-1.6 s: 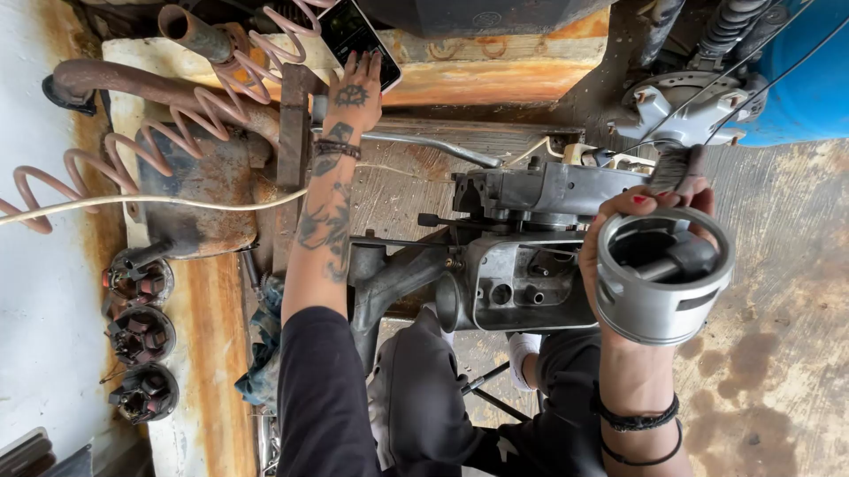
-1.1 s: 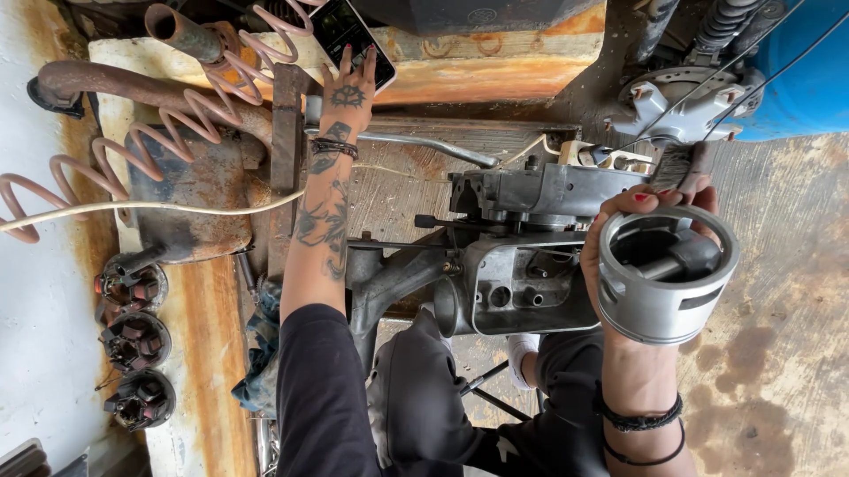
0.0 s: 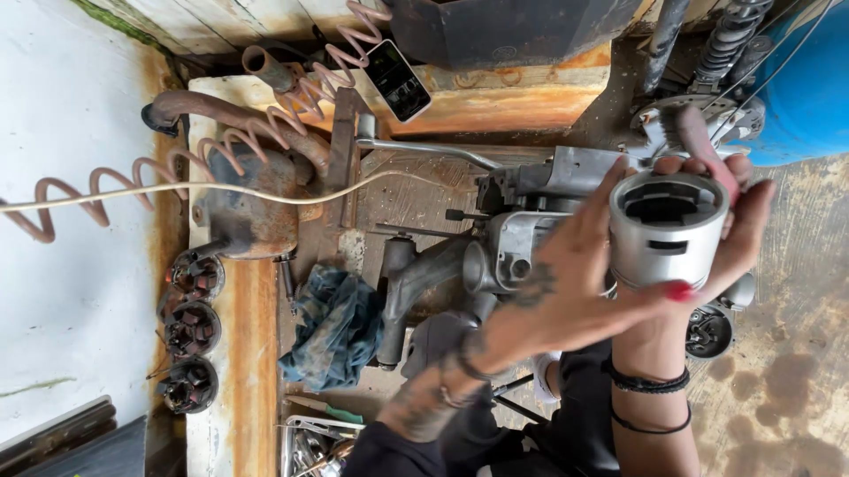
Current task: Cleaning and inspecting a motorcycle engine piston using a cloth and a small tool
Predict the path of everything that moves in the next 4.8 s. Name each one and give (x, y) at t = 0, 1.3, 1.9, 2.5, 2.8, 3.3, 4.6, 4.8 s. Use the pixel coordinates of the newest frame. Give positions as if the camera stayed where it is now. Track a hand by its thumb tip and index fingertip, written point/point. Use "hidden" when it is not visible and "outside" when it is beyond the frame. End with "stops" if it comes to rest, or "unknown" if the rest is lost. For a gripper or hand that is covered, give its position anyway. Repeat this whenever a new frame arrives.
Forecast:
silver engine piston: (666, 232) (569, 295) (551, 234) (617, 239) (585, 233) (596, 271) (578, 269) (569, 268)
red-handled wire brush: (708, 154) (788, 270) (639, 245) (695, 225) (668, 221) (704, 251) (695, 256) (723, 253)
left hand: (686, 294)/(631, 163) (536, 262)/(610, 254) (504, 236)/(507, 176) (592, 280)/(569, 209) (568, 259)/(547, 200) (565, 275)/(568, 215) (584, 293)/(565, 210) (570, 287)/(557, 209)
right hand: (769, 189)/(731, 166) outside/(818, 258) (555, 274)/(605, 231) (662, 246)/(633, 207) (609, 255)/(613, 208) (648, 302)/(633, 266) (638, 240)/(627, 266) (662, 220)/(647, 237)

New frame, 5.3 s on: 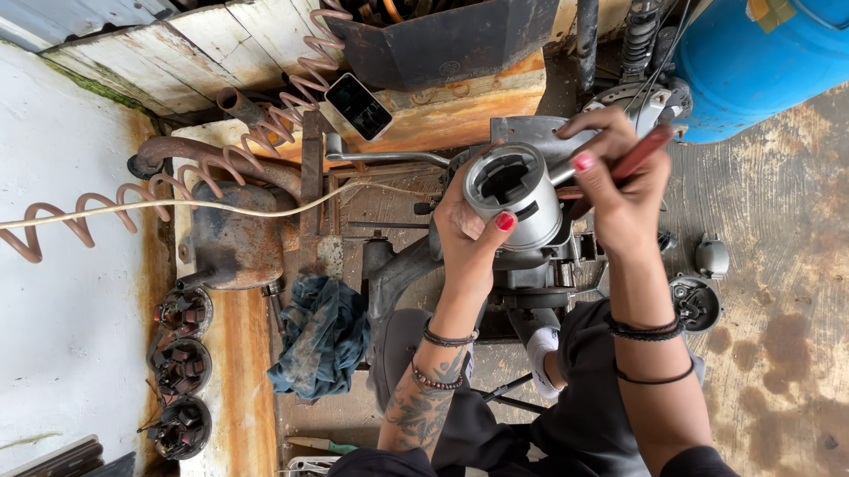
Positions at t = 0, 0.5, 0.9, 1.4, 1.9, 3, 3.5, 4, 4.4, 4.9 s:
silver engine piston: (513, 196) (506, 197) (529, 199) (538, 231) (498, 201) (470, 191) (490, 206) (508, 193) (503, 196) (524, 208)
steel piston pin: (568, 170) (551, 173) (585, 150) (632, 137) (556, 189) (540, 171) (554, 170) (576, 157) (639, 131) (691, 123)
red-handled wire brush: (627, 163) (624, 171) (640, 155) (686, 145) (629, 221) (622, 178) (620, 177) (632, 175) (680, 158) (720, 152)
left hand: (513, 210)/(492, 149) (507, 214)/(487, 154) (554, 245)/(501, 156) (560, 275)/(528, 185) (463, 186)/(498, 144) (509, 202)/(437, 150) (546, 225)/(475, 169) (557, 207)/(498, 149) (534, 206)/(496, 156) (536, 230)/(521, 172)
right hand: (574, 147)/(571, 177) (554, 173)/(561, 172) (611, 126)/(598, 140) (667, 114)/(659, 123) (586, 182)/(606, 188) (563, 158)/(562, 163) (588, 151)/(584, 155) (621, 138)/(614, 145) (691, 111)/(674, 115) (738, 109)/(730, 116)

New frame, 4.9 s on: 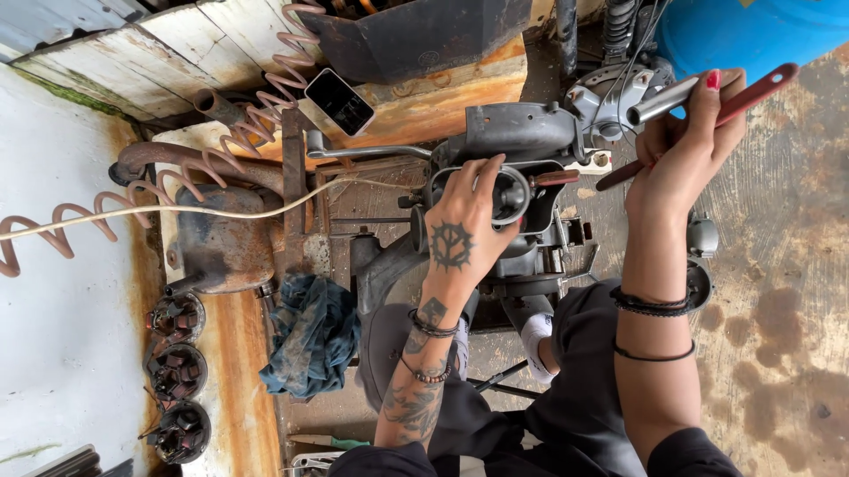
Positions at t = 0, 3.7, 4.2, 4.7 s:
silver engine piston: (504, 195) (487, 185) stops
steel piston pin: (666, 99) (663, 109) (570, 183) (507, 177)
red-handled wire brush: (696, 127) (698, 131) (646, 152) (645, 135)
right hand: (712, 82)/(705, 90) (705, 84)/(701, 107) (585, 139)/(593, 146) (673, 100)/(623, 109)

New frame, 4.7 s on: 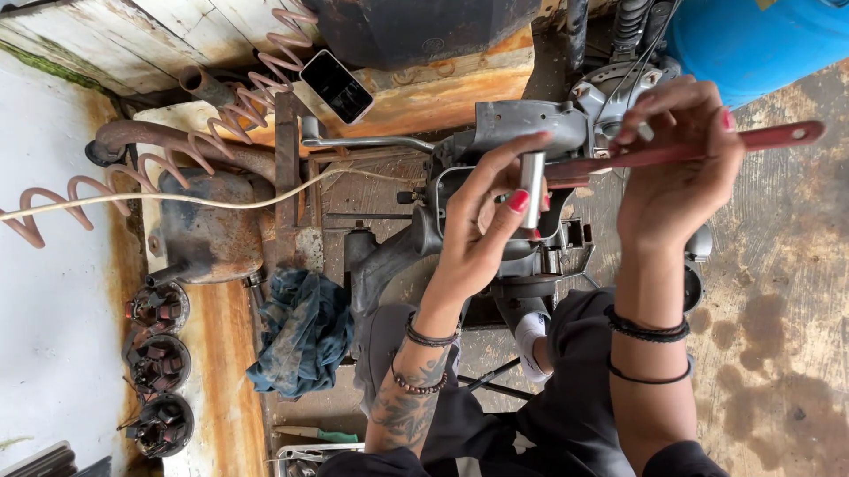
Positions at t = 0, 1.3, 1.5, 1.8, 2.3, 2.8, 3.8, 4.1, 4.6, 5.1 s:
steel piston pin: (531, 189) (533, 200) (533, 202) (497, 213) (517, 200) (529, 232) (527, 241) (525, 237) (588, 255) (535, 243)
red-handled wire brush: (683, 151) (644, 168) (648, 148) (627, 221) (580, 250) (592, 227) (570, 254) (605, 263) (653, 300) (649, 261)
left hand: (529, 198)/(537, 142) (554, 253)/(532, 143) (548, 256)/(528, 153) (478, 241)/(525, 172) (499, 240)/(535, 156) (514, 283)/(549, 187) (506, 291)/(552, 197) (506, 286)/(547, 191) (565, 263)/(571, 228) (507, 242)/(510, 214)
right hand: (719, 116)/(660, 122) (689, 120)/(660, 159) (712, 124)/(670, 153) (726, 306)/(652, 239) (574, 291)/(615, 266) (602, 246)/(610, 224) (587, 267)/(590, 259) (603, 275)/(625, 238) (580, 273)/(596, 244) (599, 289)/(616, 233)

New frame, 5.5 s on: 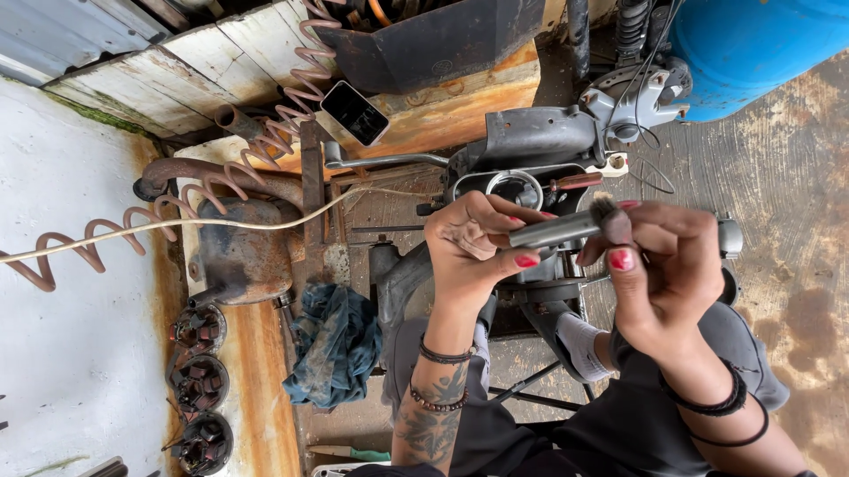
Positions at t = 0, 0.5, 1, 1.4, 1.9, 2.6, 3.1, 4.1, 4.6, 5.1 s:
steel piston pin: (553, 232) (564, 258) (528, 259) (530, 260) (524, 257) (509, 256) (507, 260) (545, 235) (537, 237) (522, 243)
red-handled wire brush: (617, 228) (605, 221) (560, 278) (566, 263) (532, 295) (525, 297) (571, 256) (658, 261) (658, 277) (655, 280)
left hand: (536, 255)/(509, 235) (565, 314)/(569, 205) (518, 328)/(544, 217) (511, 325)/(544, 215) (499, 317)/(543, 209) (481, 315)/(536, 210) (465, 305)/(541, 218) (531, 272)/(556, 203) (538, 245)/(552, 225) (522, 249)/(537, 232)
right hand: (625, 246)/(641, 229) (618, 243)/(623, 219) (587, 283)/(582, 269) (577, 285)/(589, 285) (564, 302)/(572, 304) (553, 307)/(550, 296) (585, 271)/(587, 261) (616, 270)/(645, 222) (599, 276)/(627, 235) (596, 276)/(625, 247)

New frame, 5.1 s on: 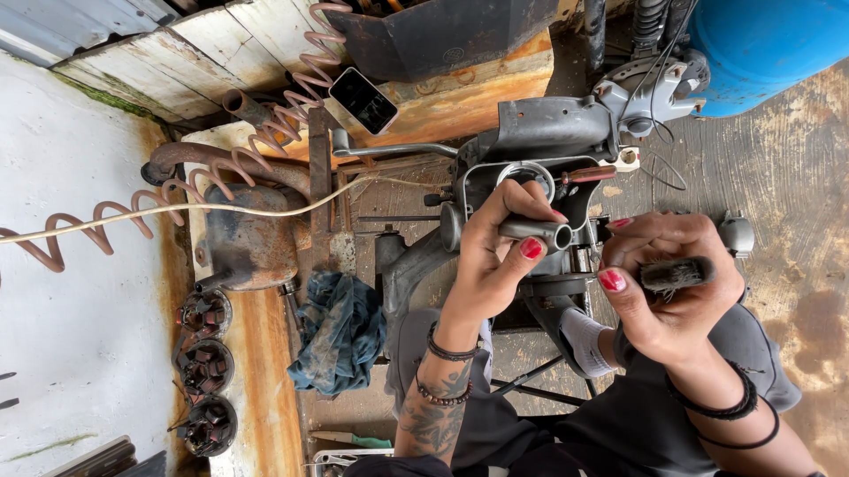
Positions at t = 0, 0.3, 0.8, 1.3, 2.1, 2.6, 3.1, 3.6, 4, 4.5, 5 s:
steel piston pin: (536, 233) (525, 254) (510, 232) (316, 270) (506, 229) (551, 318) (525, 263) (432, 234) (396, 260) (455, 311) (511, 256)
red-handled wire brush: (671, 274) (684, 285) (702, 261) (678, 261) (642, 260) (633, 175) (631, 213) (597, 221) stops
dirty blue cloth: (338, 333) (338, 333) (338, 333) (321, 344) (522, 333) (580, 328) (547, 322) (501, 309) (451, 327) (538, 324) (568, 302)
left hand: (536, 239)/(551, 223) (524, 258)/(543, 247) (548, 275)/(525, 216) (361, 277)/(311, 271) (516, 278)/(497, 200) (545, 362)/(543, 331) (545, 329)/(532, 294) (475, 307)/(451, 263) (444, 345)/(416, 301) (507, 361)/(473, 327) (558, 290)/(528, 262)
right hand: (610, 269)/(641, 240) (638, 263)/(625, 259) (645, 242)/(599, 239) (662, 222)/(633, 213) (554, 287)/(561, 264) (638, 203)/(639, 167) (560, 202)/(560, 195) (544, 316)/(533, 265) (510, 312)/(498, 266) (618, 266)/(608, 257) (604, 269)/(592, 247)

